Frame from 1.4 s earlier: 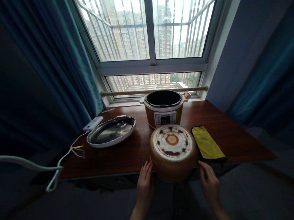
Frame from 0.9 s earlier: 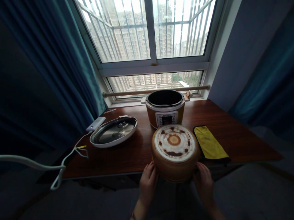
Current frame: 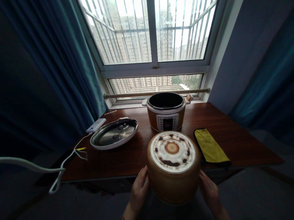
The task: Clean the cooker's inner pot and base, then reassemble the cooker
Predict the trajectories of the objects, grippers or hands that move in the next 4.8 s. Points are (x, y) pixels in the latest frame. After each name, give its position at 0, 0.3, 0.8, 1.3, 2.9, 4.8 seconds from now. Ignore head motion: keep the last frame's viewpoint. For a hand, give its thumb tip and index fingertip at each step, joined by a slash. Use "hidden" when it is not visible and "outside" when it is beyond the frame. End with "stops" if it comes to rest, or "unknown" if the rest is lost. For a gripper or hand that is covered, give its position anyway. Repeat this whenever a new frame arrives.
brown inner pot with black interior: (174, 166) (172, 164) (174, 92) (166, 76) (166, 100) (165, 102)
right hand: (201, 181)/(195, 173) (205, 182)/(199, 172) (212, 88)/(212, 86) unknown

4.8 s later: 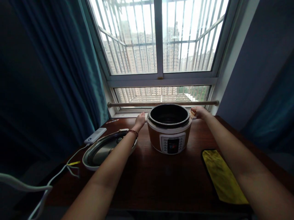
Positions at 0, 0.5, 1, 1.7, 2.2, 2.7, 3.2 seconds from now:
brown inner pot with black interior: (169, 115) (169, 115) (169, 115) (169, 106) (197, 146) (180, 190) (177, 180)
brown and white cooker base: (169, 134) (169, 133) (167, 124) stops
left hand: (144, 113)/(146, 115) (144, 113)/(147, 115) (145, 109)/(145, 110) (150, 98)/(148, 100) unknown

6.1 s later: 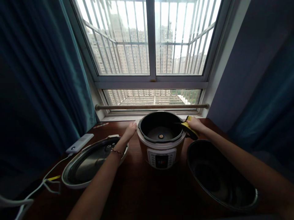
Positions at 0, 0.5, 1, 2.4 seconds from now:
yellow cloth with black edging: (188, 128) (190, 129) (192, 110) (175, 130)
left hand: (136, 124)/(137, 127) (138, 121)/(139, 124) (143, 118)/(143, 124) (143, 118)/(143, 124)
right hand: (186, 121)/(189, 121) (189, 119)/(189, 123) (200, 104)/(193, 107) (175, 129)/(177, 131)

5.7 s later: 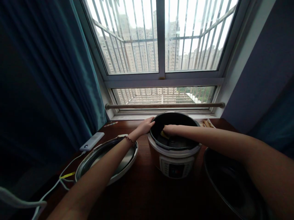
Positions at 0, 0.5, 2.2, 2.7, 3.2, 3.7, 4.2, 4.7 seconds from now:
brown inner pot with black interior: (232, 186) (232, 186) (258, 198) outside (179, 116) (177, 123) (176, 127) (175, 130)
yellow cloth with black edging: (164, 134) (200, 128) outside stops
left hand: (155, 122)/(158, 120) (153, 122)/(152, 115) (224, 189)/(215, 190) (217, 110)/(198, 124) (151, 107)/(144, 110) (154, 117)/(149, 119) (155, 125)/(151, 128) (157, 132)/(150, 134)
right hand: (166, 135)/(165, 135) (211, 128)/(203, 127) outside unknown

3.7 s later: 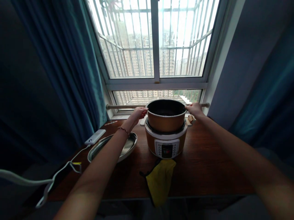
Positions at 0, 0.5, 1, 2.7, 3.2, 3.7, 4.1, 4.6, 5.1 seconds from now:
brown inner pot with black interior: (166, 116) (166, 119) (166, 121) (166, 122) (166, 122) (166, 122) (166, 122) (166, 122) hidden
round cooker lid: (119, 147) (119, 147) (119, 147) (113, 150) (102, 137) (129, 101) (159, 109) (168, 114) (170, 119)
left hand: (149, 110)/(146, 112) (151, 117)/(147, 119) (152, 122)/(147, 124) unknown
right hand: (186, 107)/(187, 110) (185, 115)/(186, 117) (185, 118)/(186, 118) (129, 155)/(130, 153) (124, 144)/(125, 141) (147, 127)/(137, 136) (203, 115)/(197, 116) (189, 112)/(187, 106) (190, 117)/(188, 112)

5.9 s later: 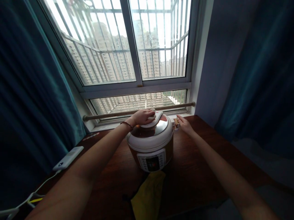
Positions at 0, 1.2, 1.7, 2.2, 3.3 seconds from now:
brown and white cooker base: (152, 155) (152, 155) (151, 156) (159, 151) (166, 153)
round cooker lid: (150, 130) (150, 131) (149, 129) (158, 127) (167, 127)
left hand: (153, 120)/(154, 116) (155, 119)/(153, 111) (122, 120)/(129, 127) unknown
right hand: (178, 119)/(175, 116) (173, 117)/(169, 118) (173, 119)/(170, 119) (174, 110)/(171, 112) (195, 119)/(190, 119)

